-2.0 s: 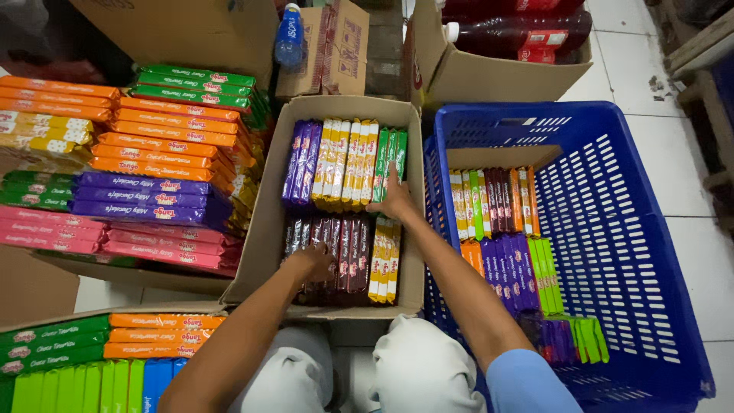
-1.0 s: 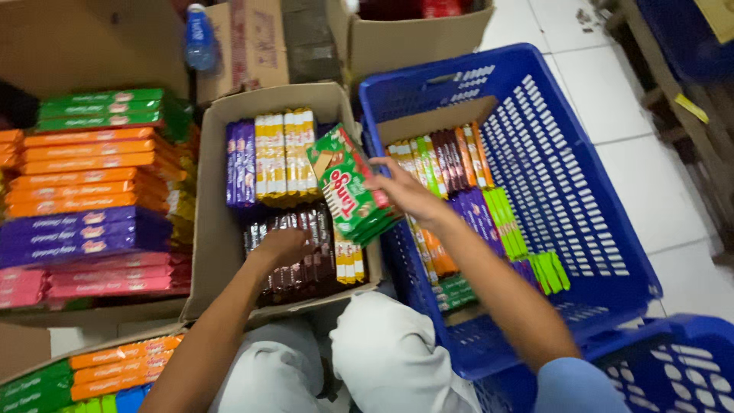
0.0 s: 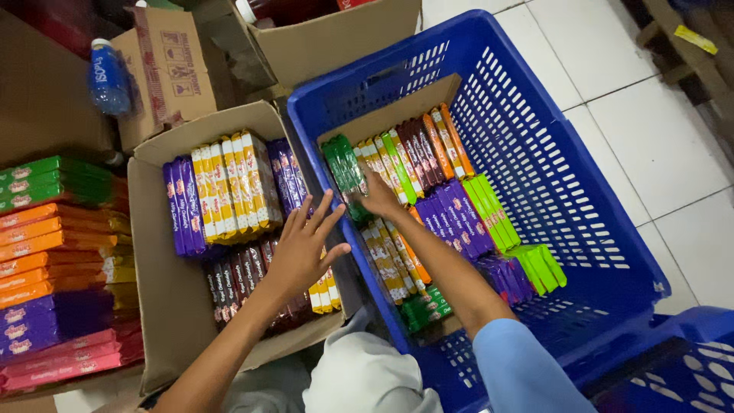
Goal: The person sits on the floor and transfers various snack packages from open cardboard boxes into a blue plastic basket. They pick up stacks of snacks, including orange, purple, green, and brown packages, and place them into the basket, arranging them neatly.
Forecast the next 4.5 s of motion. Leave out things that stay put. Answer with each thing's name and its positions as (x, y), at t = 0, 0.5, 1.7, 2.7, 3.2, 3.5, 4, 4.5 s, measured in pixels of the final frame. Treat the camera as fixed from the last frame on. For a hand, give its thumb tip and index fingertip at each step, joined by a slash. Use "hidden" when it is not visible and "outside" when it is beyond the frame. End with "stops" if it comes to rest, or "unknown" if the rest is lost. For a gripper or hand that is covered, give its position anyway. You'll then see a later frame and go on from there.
stack of yellow wafer packs: (252, 181) (252, 181) (240, 174) (247, 190) (368, 161) (408, 169) (376, 165) (376, 167)
left hand: (351, 248)/(344, 209) (349, 246)/(342, 208) (232, 265)/(220, 234) (235, 264)/(220, 233) (308, 243)/(307, 216) (357, 245)/(351, 208) stops
right hand: (347, 195)/(357, 161) (361, 203)/(363, 175) (220, 218)/(259, 168) (225, 212)/(259, 185) (376, 203)/(384, 147) (402, 199)/(431, 162) (382, 188)/(392, 160) (389, 181)/(391, 171)

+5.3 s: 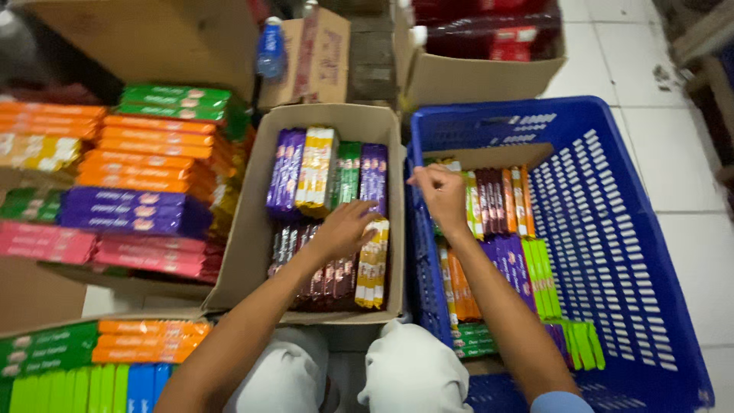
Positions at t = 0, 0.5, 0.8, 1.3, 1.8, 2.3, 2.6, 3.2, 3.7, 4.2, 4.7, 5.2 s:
stack of yellow wafer packs: (317, 169) (316, 166) (320, 167) (318, 178) (337, 189) (491, 196) (503, 209) (482, 203) (481, 202) (472, 201) stops
left hand: (375, 233)/(381, 219) (294, 230)/(289, 209) (297, 234)/(289, 210) (297, 235)/(287, 211) (307, 225)/(299, 213) (419, 247)/(423, 220) (437, 255)/(438, 215) (432, 257)/(437, 215) (433, 256)/(438, 215) (429, 254)/(436, 216) (304, 242)/(295, 228) (292, 238)/(280, 222)
right hand: (413, 169)/(408, 181) (294, 195)/(338, 173) (298, 201)/(330, 176) (305, 213)/(345, 174) (323, 202)/(343, 182) (493, 211)/(507, 187) (494, 223)/(516, 204) (498, 209)/(502, 204) (491, 212)/(492, 208) (497, 192)/(496, 190) (335, 181)/(346, 194) (264, 193)/(299, 182)

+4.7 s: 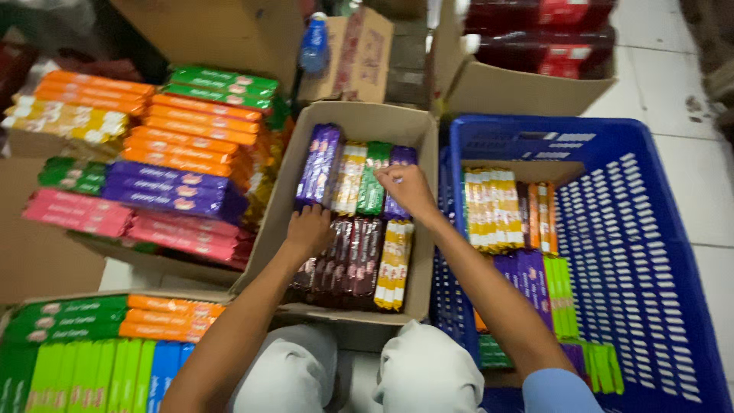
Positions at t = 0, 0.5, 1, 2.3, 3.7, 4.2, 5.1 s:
stack of purple wafer packs: (320, 165) (322, 156) (326, 164) (562, 218) (534, 210) stops
stack of yellow wafer packs: (393, 265) (393, 265) (393, 265) (393, 265) (393, 265) (393, 265) (392, 280)
left hand: (332, 234)/(325, 218) (324, 228)/(312, 211) (326, 229)/(324, 224) (465, 262)/(460, 230) (466, 278)/(473, 228) (419, 249)/(427, 212) (350, 272)/(357, 258)
right hand: (378, 176)/(387, 190) (300, 180)/(334, 173) (314, 192)/(351, 165) (563, 234)/(574, 217) (555, 227)/(548, 231) (524, 198)/(517, 203) (378, 239)/(402, 222)

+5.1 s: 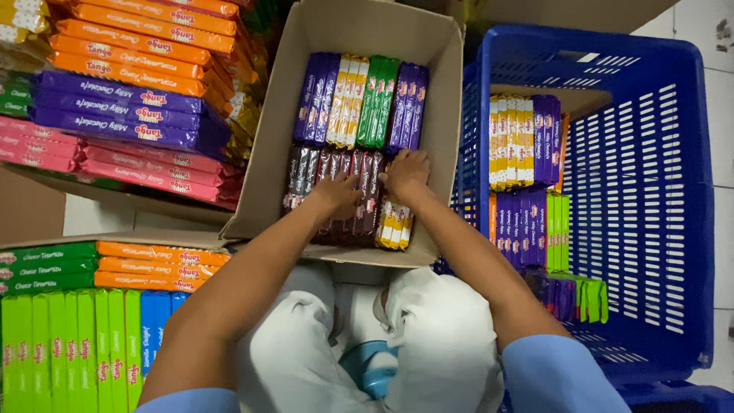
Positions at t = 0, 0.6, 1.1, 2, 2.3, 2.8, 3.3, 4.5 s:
stack of yellow wafer packs: (396, 219) (391, 218) (400, 184) (365, 169) (469, 131) (619, 165) (575, 147) (570, 145)
left hand: (351, 211)/(358, 196) (342, 217)/(348, 201) (371, 182)/(364, 143) (331, 191)/(325, 191) (384, 184)/(383, 176) (506, 231)/(515, 209) (515, 239)/(525, 214) (410, 200)/(433, 166)
right hand: (381, 176)/(408, 156) (378, 177)/(406, 160) (379, 164)/(416, 116) (367, 181)/(387, 159) (474, 159)/(483, 140) (612, 179)/(638, 179) (582, 156)/(596, 145) (468, 152)/(463, 148)

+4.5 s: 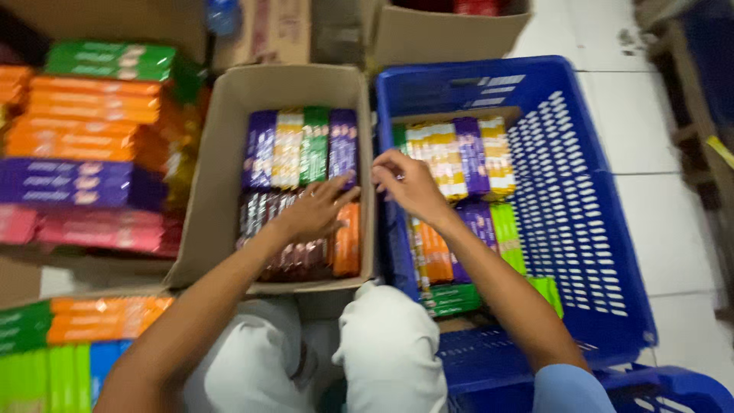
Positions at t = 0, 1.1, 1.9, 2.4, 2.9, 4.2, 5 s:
stack of brown wafer packs: (317, 250) (322, 223) (435, 195) (450, 259) (421, 247) hidden hidden
stack of brown wafer packs: (286, 252) (286, 252) (286, 252) (286, 252) (286, 252) (280, 226) (298, 223)
left hand: (346, 223)/(361, 189) (289, 228)/(287, 211) (346, 226)/(352, 207) (387, 251)/(422, 233) (392, 251)/(418, 231) (245, 221)/(249, 222) (244, 221)/(246, 221)
right hand: (376, 171)/(372, 168) (302, 234)/(329, 180) (430, 214)/(464, 154) (437, 267)/(460, 244) (422, 250)/(429, 231) (281, 223)/(280, 197) (285, 232)/(300, 184)

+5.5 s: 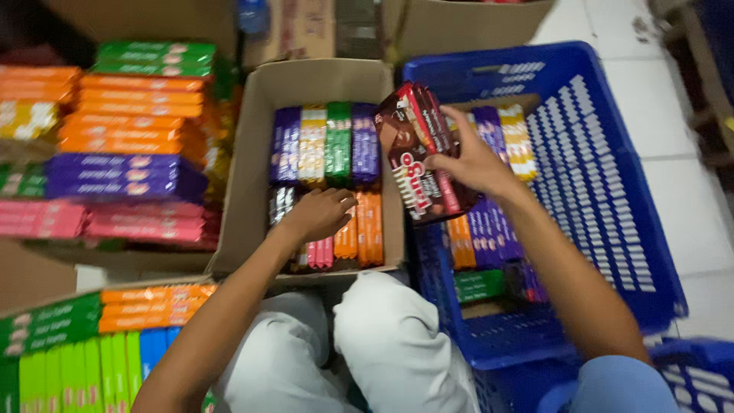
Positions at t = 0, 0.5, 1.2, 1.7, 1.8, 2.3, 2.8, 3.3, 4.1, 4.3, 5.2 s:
stack of brown wafer packs: (422, 153) (502, 228) (456, 233) stops
stack of black wafer packs: (282, 206) (282, 206) (282, 206) (282, 206) (282, 206) (282, 206) (274, 234) (283, 237) (303, 214) (345, 193) (501, 227)
left hand: (347, 218)/(351, 206) (427, 246)/(447, 235) (415, 246)/(443, 232) (404, 238)/(434, 227) (388, 229)/(393, 221) (262, 210)/(257, 196) (255, 219)/(263, 203) (256, 211)/(261, 206) (255, 221)/(260, 203) (265, 204)/(269, 193) (415, 226)/(446, 216)
right hand: (428, 160)/(440, 104) (493, 235)/(513, 198) (455, 249)/(467, 238) (480, 225)/(482, 223) (489, 200)/(483, 200) (302, 213)/(302, 206) (284, 231)/(264, 234) (307, 232)/(283, 215) (317, 225)/(301, 193) (343, 192)/(344, 167) (492, 227)/(522, 215)

